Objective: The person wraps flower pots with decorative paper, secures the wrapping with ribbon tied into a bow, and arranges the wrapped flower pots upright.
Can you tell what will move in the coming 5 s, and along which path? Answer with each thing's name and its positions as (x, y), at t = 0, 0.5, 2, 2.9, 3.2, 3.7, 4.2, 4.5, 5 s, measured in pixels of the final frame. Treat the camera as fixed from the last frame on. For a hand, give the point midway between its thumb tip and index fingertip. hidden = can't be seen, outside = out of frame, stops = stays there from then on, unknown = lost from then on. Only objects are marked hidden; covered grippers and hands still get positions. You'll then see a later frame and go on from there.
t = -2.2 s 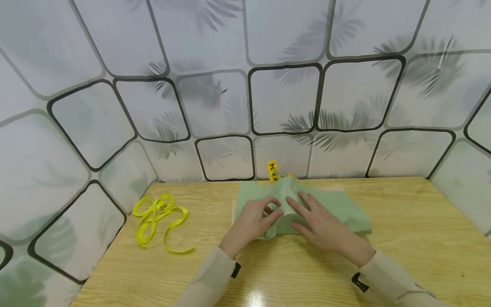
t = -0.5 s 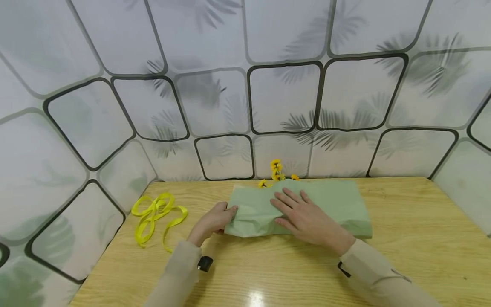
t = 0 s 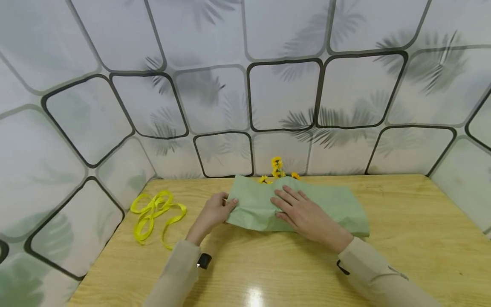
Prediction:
left hand: (237, 201) (241, 195) (264, 207) (272, 212) (274, 215) (276, 213) (278, 201) (281, 202) (285, 207)
right hand: (274, 208) (274, 208) (275, 205) (282, 205) (286, 204) (291, 208) (300, 198) (299, 194) (298, 197)

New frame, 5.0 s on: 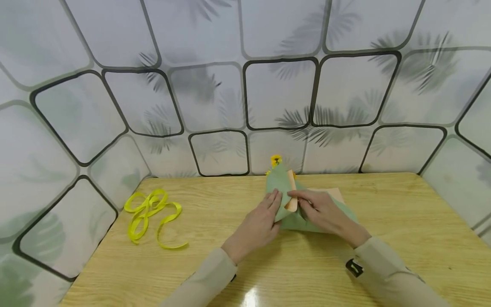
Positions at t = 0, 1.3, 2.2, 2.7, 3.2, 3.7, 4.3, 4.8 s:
right hand: (294, 196) (289, 194) (289, 182) (290, 179) (288, 174) (287, 195) (287, 209) (288, 213)

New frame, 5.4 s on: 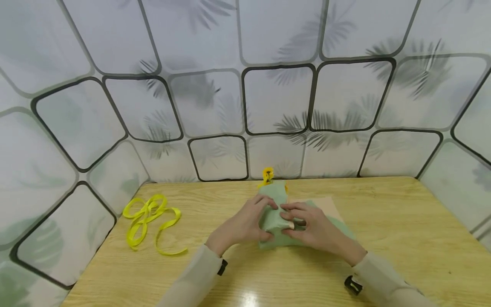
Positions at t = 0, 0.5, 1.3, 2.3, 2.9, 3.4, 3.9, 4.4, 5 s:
green and peach wrapping paper: (282, 219) (284, 221) (305, 222) (300, 221) (298, 216) (296, 215) (290, 216) (283, 218) (279, 221)
left hand: (277, 222) (277, 223) (288, 225) (290, 223) (291, 223) (287, 223) (276, 223) (277, 222) (267, 196)
right hand: (283, 226) (283, 224) (336, 211) (328, 208) (319, 192) (310, 186) (300, 189) (284, 193) (269, 202)

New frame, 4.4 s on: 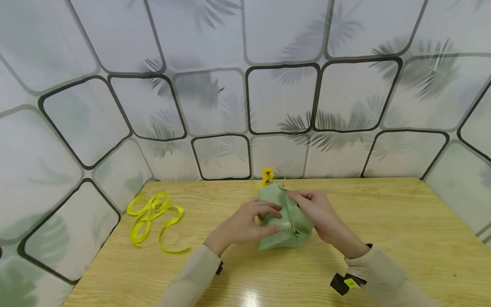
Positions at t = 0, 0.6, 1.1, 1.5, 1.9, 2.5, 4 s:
green and peach wrapping paper: (285, 218) (282, 221) (282, 218) (284, 217) (282, 217) (279, 215) (276, 213)
left hand: (280, 222) (270, 195) (264, 197) (265, 196) (266, 195) (266, 194) (269, 216)
right hand: (287, 193) (272, 201) (277, 203) (292, 223) (297, 228) (286, 231) (277, 236)

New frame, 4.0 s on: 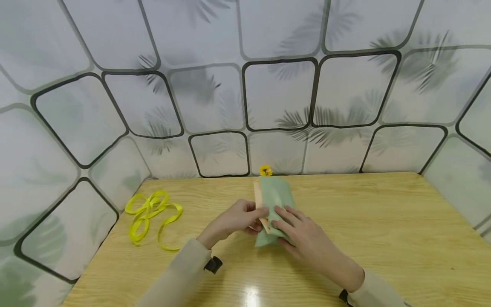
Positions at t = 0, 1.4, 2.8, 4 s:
left hand: (267, 213) (263, 208) (269, 233) (273, 230)
right hand: (276, 233) (280, 222) (287, 219) (286, 225)

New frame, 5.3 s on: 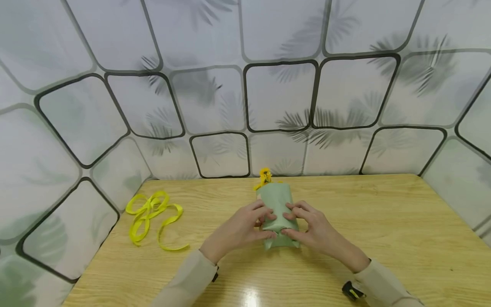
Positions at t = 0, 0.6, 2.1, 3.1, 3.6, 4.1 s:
left hand: (275, 229) (275, 228) (270, 240) (266, 239) unknown
right hand: (285, 226) (284, 223) (274, 236) stops

